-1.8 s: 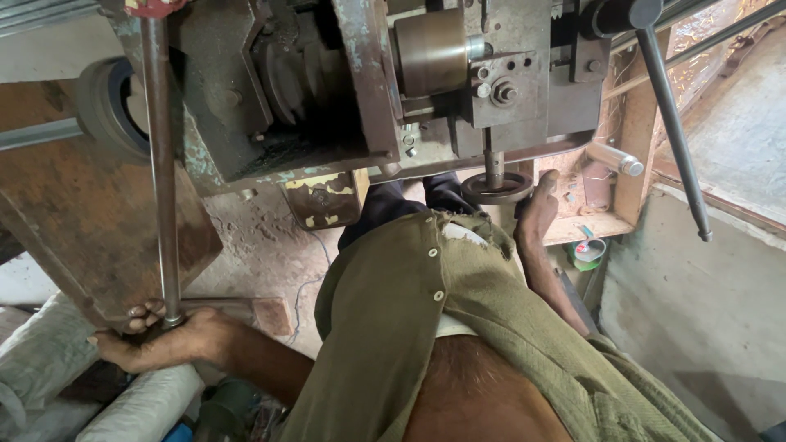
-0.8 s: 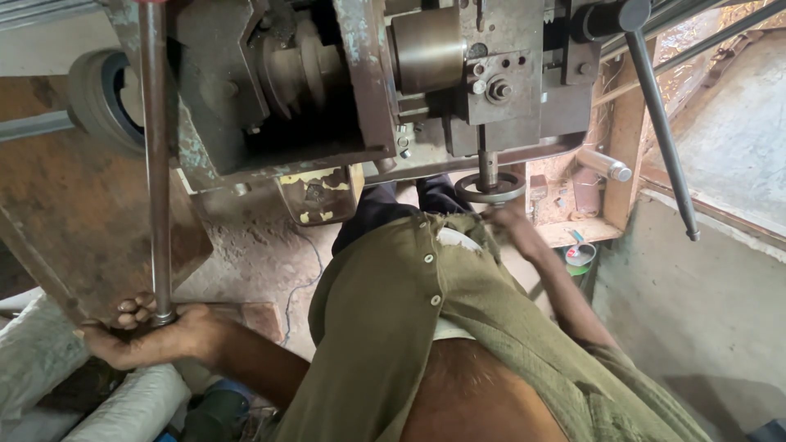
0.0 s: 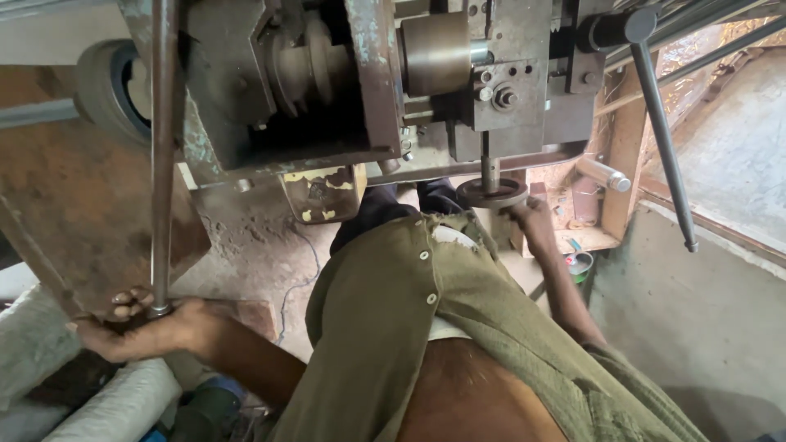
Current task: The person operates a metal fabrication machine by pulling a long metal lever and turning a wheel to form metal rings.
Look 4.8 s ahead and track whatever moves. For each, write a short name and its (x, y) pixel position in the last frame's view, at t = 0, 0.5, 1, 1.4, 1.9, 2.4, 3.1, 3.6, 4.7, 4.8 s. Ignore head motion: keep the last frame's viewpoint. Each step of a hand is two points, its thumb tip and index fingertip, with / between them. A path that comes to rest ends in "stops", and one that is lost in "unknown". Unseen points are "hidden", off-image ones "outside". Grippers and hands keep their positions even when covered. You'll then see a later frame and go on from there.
left hand: (81, 335)/(93, 308) (77, 335)/(100, 314) (78, 335)/(107, 317) (86, 332)/(100, 308) (95, 328)/(111, 310) (78, 333)/(86, 309) (74, 334)/(103, 315) (77, 333)/(105, 314) (76, 334)/(95, 313) (77, 334)/(95, 311)
right hand: (501, 206)/(494, 203) (532, 192)/(504, 192) (548, 187)/(511, 202) (470, 200)/(464, 208) (475, 207)/(465, 198) (480, 205)/(478, 189) (544, 186)/(509, 187) (508, 199)/(497, 193) (476, 211)/(469, 195) (498, 207)/(493, 192)

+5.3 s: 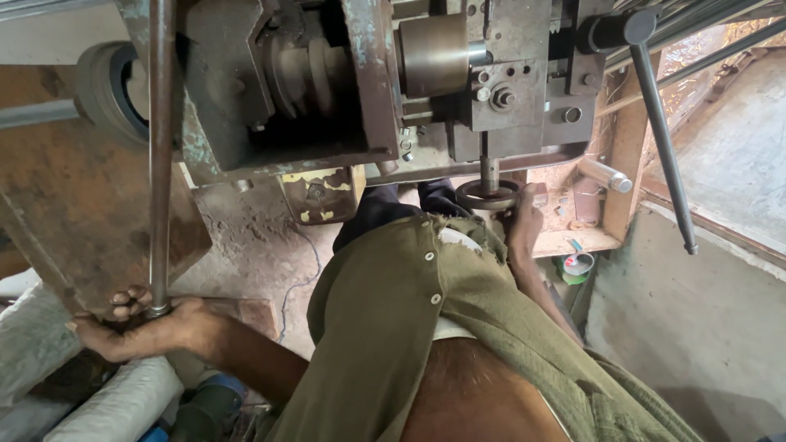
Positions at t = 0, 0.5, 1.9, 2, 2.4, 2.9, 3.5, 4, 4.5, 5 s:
right hand: (532, 190)/(503, 189) (540, 185)/(508, 193) (490, 195)/(484, 192) (476, 194)/(466, 190) (542, 186)/(507, 184) (509, 197)/(495, 208) (469, 216)/(463, 206) (481, 213)/(473, 199) (511, 192)/(490, 201) (546, 183)/(511, 191)

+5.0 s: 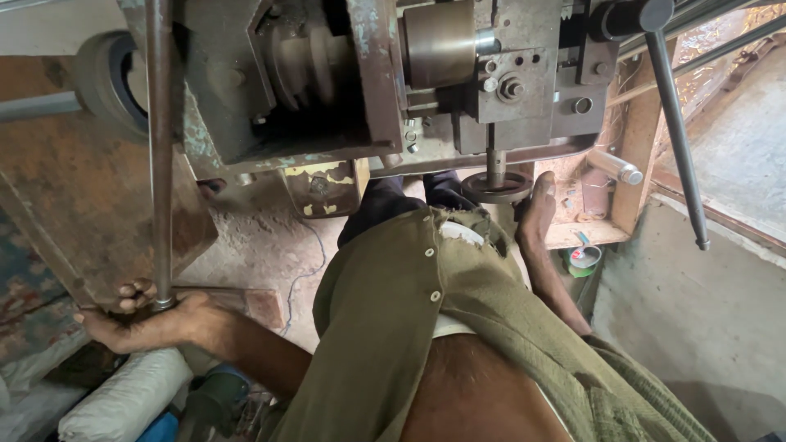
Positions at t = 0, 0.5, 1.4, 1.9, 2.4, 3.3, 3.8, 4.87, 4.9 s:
left hand: (86, 326)/(98, 298) (85, 323)/(95, 300) (83, 324)/(92, 296) (83, 324)/(101, 299) (83, 326)/(110, 305) (102, 323)/(107, 303) (79, 325)/(97, 302) stops
right hand: (552, 175)/(517, 183) (483, 187)/(477, 188) (498, 202)/(491, 194) (534, 184)/(508, 193) (553, 177)/(517, 186) (475, 197)/(472, 194) (504, 204)/(500, 188) (548, 173)/(516, 175) (544, 175)/(514, 177)

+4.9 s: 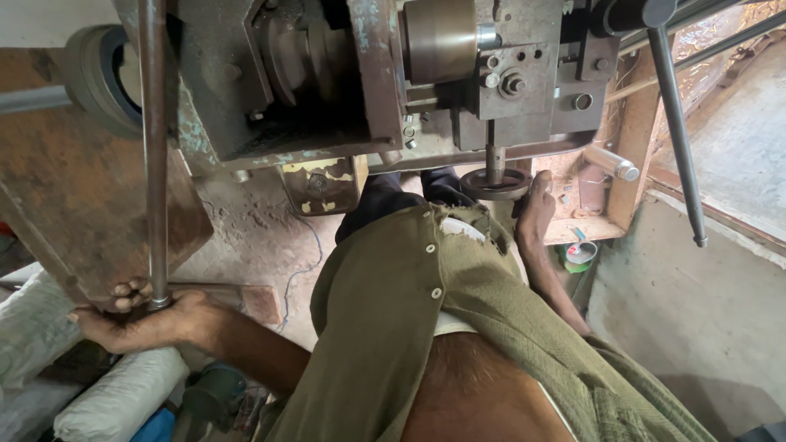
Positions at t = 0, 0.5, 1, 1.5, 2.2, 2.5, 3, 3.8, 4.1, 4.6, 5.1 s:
left hand: (79, 322)/(98, 298) (84, 327)/(101, 298) (97, 326)/(105, 299) (77, 323)/(106, 304) (82, 322)/(102, 299) (82, 323)/(106, 301) (92, 324)/(105, 299) (89, 321)/(97, 295) (77, 324)/(102, 306) (93, 326)/(112, 294) (89, 316)/(114, 298)
right hand: (546, 175)/(515, 176) (507, 193)/(502, 200) (489, 191)/(479, 185) (478, 195)/(479, 180) (553, 175)/(516, 183) (553, 176)/(519, 184) (478, 193)/(466, 189) (475, 199)/(467, 187) (503, 192)/(500, 181) (558, 175)/(520, 173) (560, 177)/(523, 187)

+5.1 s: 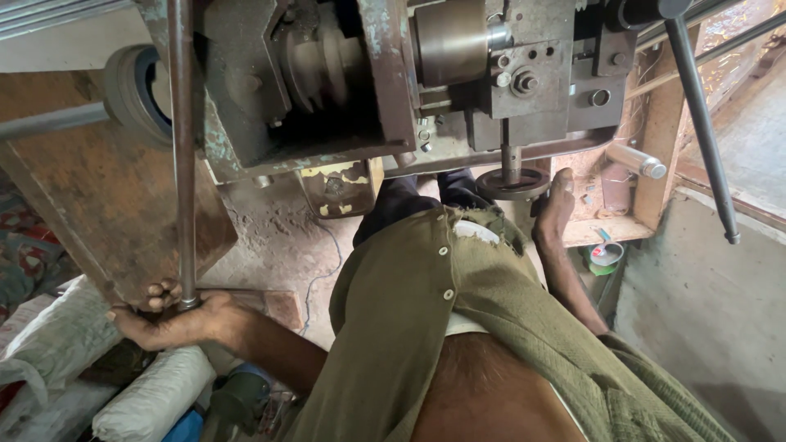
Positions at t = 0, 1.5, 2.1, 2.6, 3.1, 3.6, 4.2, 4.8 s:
long metal lever: (184, 142) (214, 158) (174, 182) (228, 202) (241, 133) (222, 117) (206, 123) (215, 124)
metal handwheel: (512, 183) (477, 189) (457, 185) (464, 195) (497, 178) stops
shiny metal ring: (599, 97) (599, 97) (599, 97) (599, 97) (599, 97) (550, 79) (570, 74) (584, 122)
left hand: (115, 321)/(138, 303) (214, 255)/(216, 245) (238, 254)/(215, 237) (271, 268)/(258, 259) (285, 233)/(269, 218) (270, 224)/(256, 211) (263, 234)/(252, 221) (271, 231)/(257, 217)
right hand: (571, 174)/(534, 186) (515, 169)/(503, 174) (519, 157)/(505, 166) (463, 186)/(451, 178) (563, 132)/(576, 130) (546, 89)/(549, 69) (547, 92)/(559, 78) (565, 141)/(566, 122)

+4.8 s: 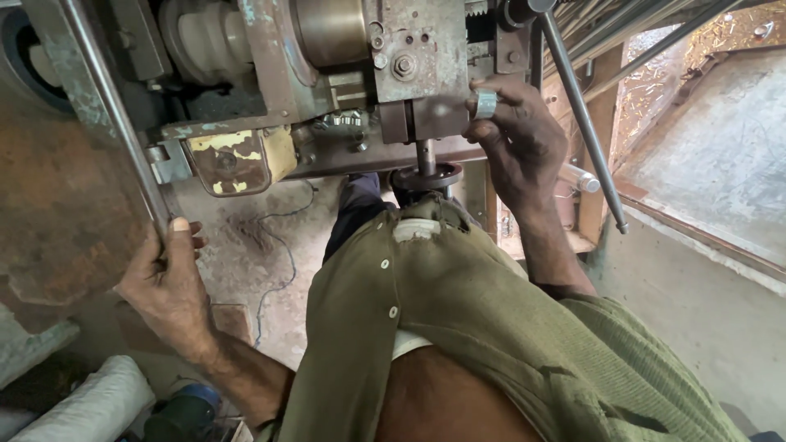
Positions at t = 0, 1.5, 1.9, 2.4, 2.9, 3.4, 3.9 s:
shiny metal ring: (485, 104) (509, 107) (498, 96) (503, 93) (502, 90) (495, 103) (493, 111)
right hand: (474, 128)/(476, 110) (527, 112)/(520, 95) (493, 98)/(502, 84) (489, 101)/(507, 79) (492, 103)/(510, 74) (487, 121)/(507, 79) (485, 126)/(524, 89)

